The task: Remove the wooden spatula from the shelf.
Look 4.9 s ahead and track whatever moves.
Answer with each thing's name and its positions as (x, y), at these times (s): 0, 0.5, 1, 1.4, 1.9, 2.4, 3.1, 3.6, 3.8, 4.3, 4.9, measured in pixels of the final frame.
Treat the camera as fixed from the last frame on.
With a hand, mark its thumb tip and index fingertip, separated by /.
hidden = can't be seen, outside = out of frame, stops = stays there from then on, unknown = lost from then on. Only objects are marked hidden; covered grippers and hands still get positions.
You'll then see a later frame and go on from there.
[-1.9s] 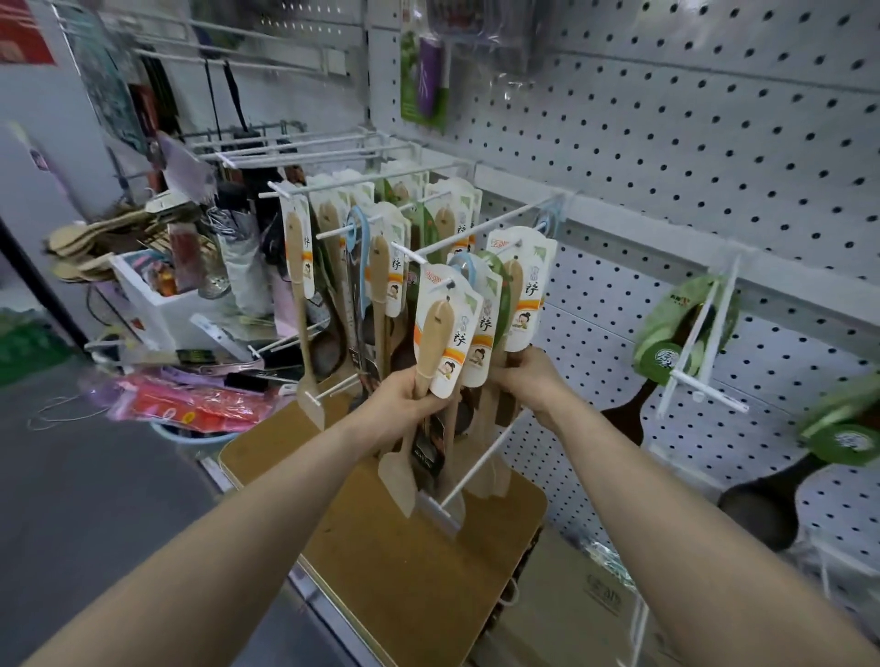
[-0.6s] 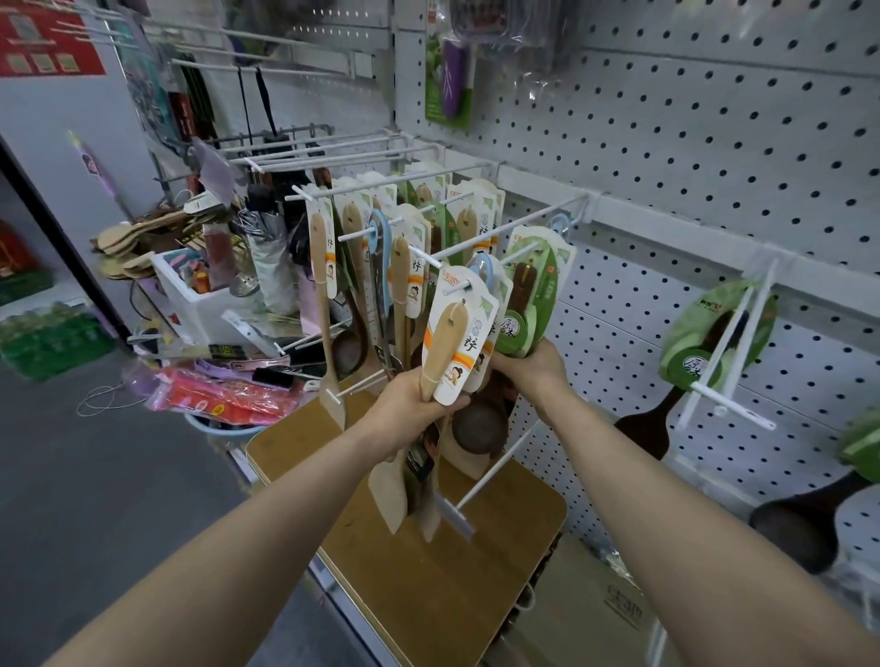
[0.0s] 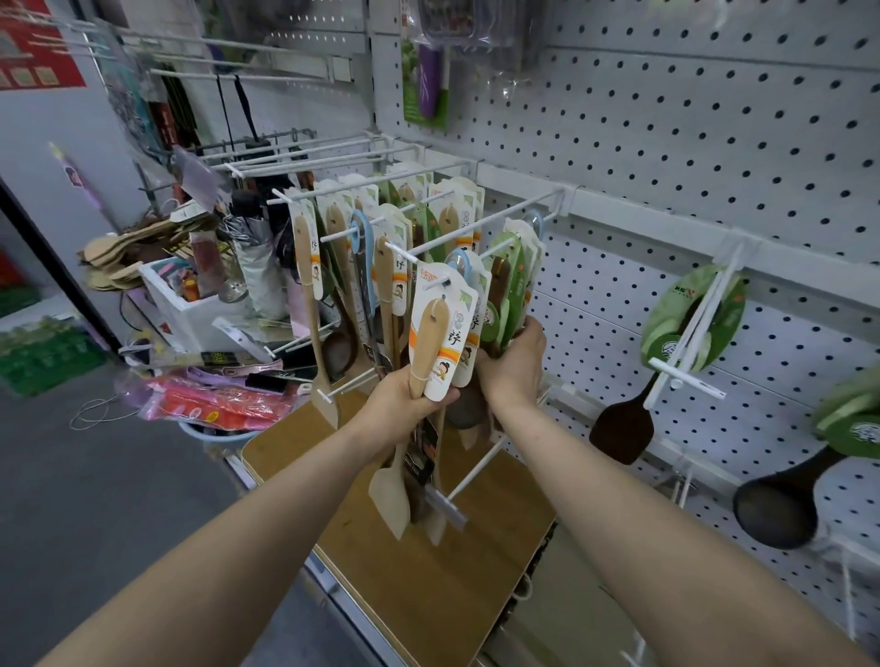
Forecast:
bunch of light wooden spatulas with white cards: (419, 399) (412, 400) (418, 394) (410, 401) (318, 442) (237, 451) outside outside outside outside outside
bunch of dark green-carded ladle and wooden spatulas: (495, 344) (488, 346) (486, 342) (475, 362) (418, 393) (343, 389) (48, 394) outside outside outside outside
left hand: (457, 388)/(454, 367) (453, 390)/(452, 370) (455, 388)/(455, 374) (446, 400)/(448, 392) (340, 401)/(340, 418) (249, 381)/(264, 402) outside outside outside outside outside
right hand: (474, 343)/(516, 319) (448, 339)/(470, 329) (460, 346)/(476, 338) (440, 385)/(454, 369) (384, 401)/(411, 383) (313, 402)/(347, 384) outside/(49, 382) outside outside outside outside

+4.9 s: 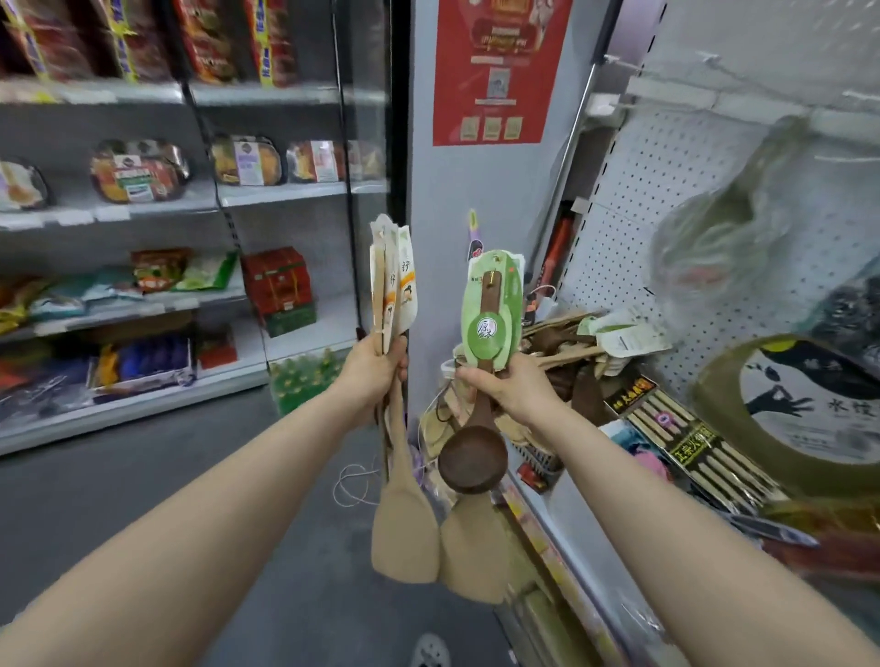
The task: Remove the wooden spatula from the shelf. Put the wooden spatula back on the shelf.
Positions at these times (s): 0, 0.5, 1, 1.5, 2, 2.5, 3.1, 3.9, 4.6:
bunch of light wooden spatulas with white cards: (396, 402) (451, 319) (483, 293) (530, 303) (541, 321) (534, 324) (534, 332) (525, 327) (521, 301)
bunch of dark green-carded ladle and wooden spatulas: (483, 406) (517, 314) (547, 300) (560, 320) (569, 331) (578, 327) (574, 332) (565, 324) (557, 307)
left hand: (400, 338)/(401, 353) (463, 272)/(467, 277) (507, 269)/(504, 272) (560, 290)/(558, 296) (578, 318)/(575, 319) (563, 307)/(554, 318) (564, 312)/(563, 316) (534, 315)/(539, 316) (549, 304)/(559, 295)
right hand: (456, 370)/(467, 377) (501, 279)/(510, 287) (545, 269)/(562, 292) (572, 302)/(585, 313) (573, 311)/(590, 319) (578, 313)/(603, 317) (579, 329)/(603, 324) (568, 327)/(590, 319) (567, 321)/(585, 312)

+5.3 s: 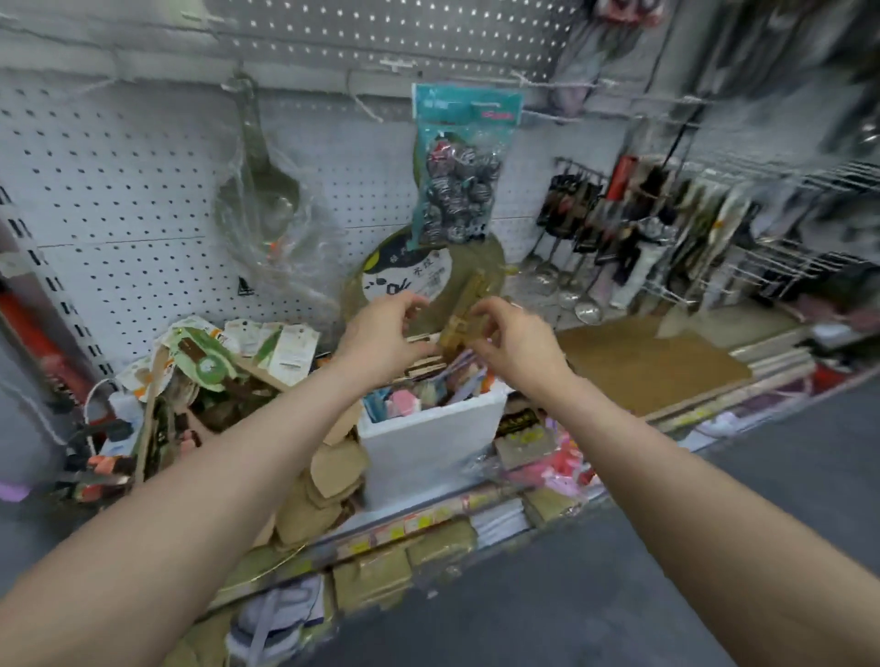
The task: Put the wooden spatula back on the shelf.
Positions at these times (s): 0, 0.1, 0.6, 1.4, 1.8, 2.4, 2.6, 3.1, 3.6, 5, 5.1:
left hand: (440, 346)/(432, 302) (513, 349)/(502, 303) (802, 371)/(795, 321) (871, 315)/(872, 285) (878, 294)/(867, 267) (768, 258)/(729, 240) (754, 251)/(713, 236) (731, 237)/(707, 235) (733, 238)/(716, 241) stops
right hand: (476, 340)/(474, 314) (546, 344)/(545, 318) (830, 376)/(832, 348) outside outside (798, 256)/(792, 243) (779, 247)/(770, 234) (737, 241)/(723, 230) (716, 244)/(694, 227) (690, 231)/(682, 223) (691, 231)/(681, 226)

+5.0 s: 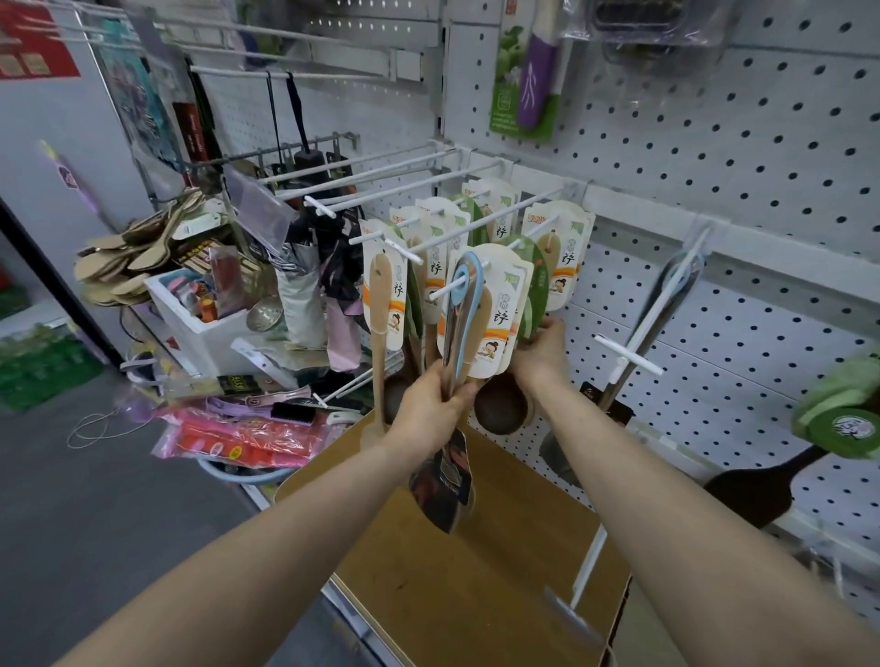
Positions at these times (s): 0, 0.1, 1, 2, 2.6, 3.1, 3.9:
bunch of blue-handled metal spatula and wooden spatula: (454, 385) (456, 383) (450, 398) (305, 484) (50, 475) outside outside
bunch of dark green-carded ladle and light spatula: (517, 347) (519, 344) (504, 379) (412, 465) (63, 470) outside outside
left hand: (474, 380)/(466, 362) (474, 380)/(465, 361) (471, 388)/(471, 384) (298, 465)/(309, 473) (2, 437)/(36, 447) outside outside
right hand: (498, 340)/(528, 328) (500, 342)/(528, 333) (475, 381)/(482, 373) (394, 456)/(413, 463) (43, 473)/(75, 448) outside outside

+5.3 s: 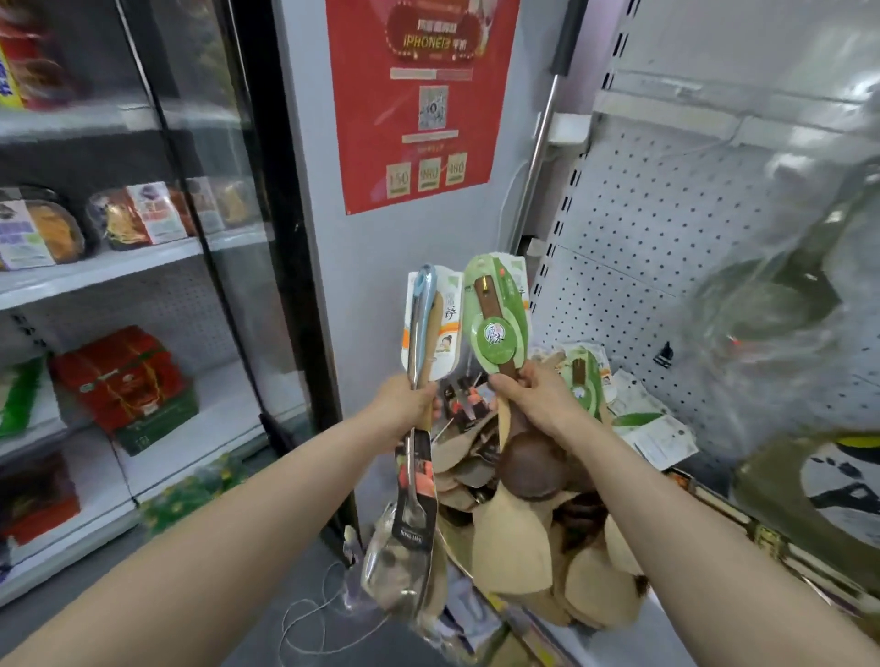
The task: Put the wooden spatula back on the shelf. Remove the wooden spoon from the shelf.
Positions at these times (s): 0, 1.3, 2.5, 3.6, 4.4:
bunch of blue-handled metal spatula and wooden spatula: (417, 433) (519, 401) (525, 418) (476, 390) hidden
bunch of dark green-carded ladle and light spatula: (516, 413) (580, 401) (587, 436) (577, 455) (577, 455)
left hand: (432, 383)/(436, 388) (541, 359)/(536, 366) (537, 375)/(535, 379) (534, 383)/(549, 363) outside
right hand: (487, 373)/(494, 379) (572, 366)/(584, 379) (583, 394)/(594, 388) (580, 414)/(604, 394) unknown

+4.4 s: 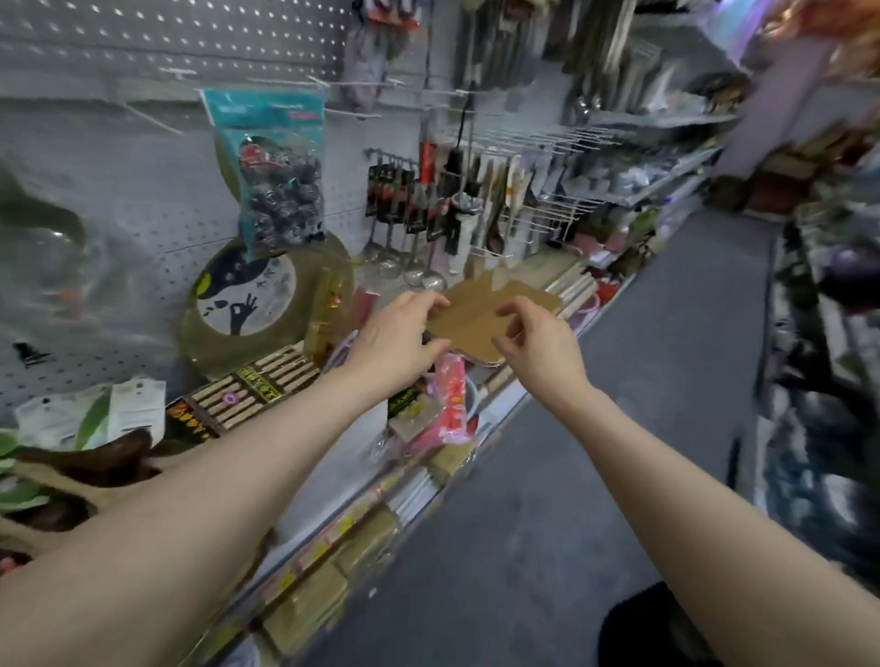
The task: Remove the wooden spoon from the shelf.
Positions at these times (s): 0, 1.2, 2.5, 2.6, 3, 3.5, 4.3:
bunch of white-carded wooden spatula and dark spoon: hidden (511, 215) (511, 215) (511, 215) (492, 214) (512, 212) (510, 211)
left hand: (452, 338)/(448, 299) (592, 223)/(585, 209) (520, 214)/(497, 212) (519, 212)/(499, 210) (498, 216)/(490, 221) (512, 207)/(500, 199) (508, 209)/(506, 203)
right hand: (500, 336)/(499, 314) (605, 223)/(605, 219) (532, 211)/(523, 204) (526, 211)/(517, 204) (502, 213)/(487, 200) (487, 215)/(465, 201) (497, 218)/(480, 210)

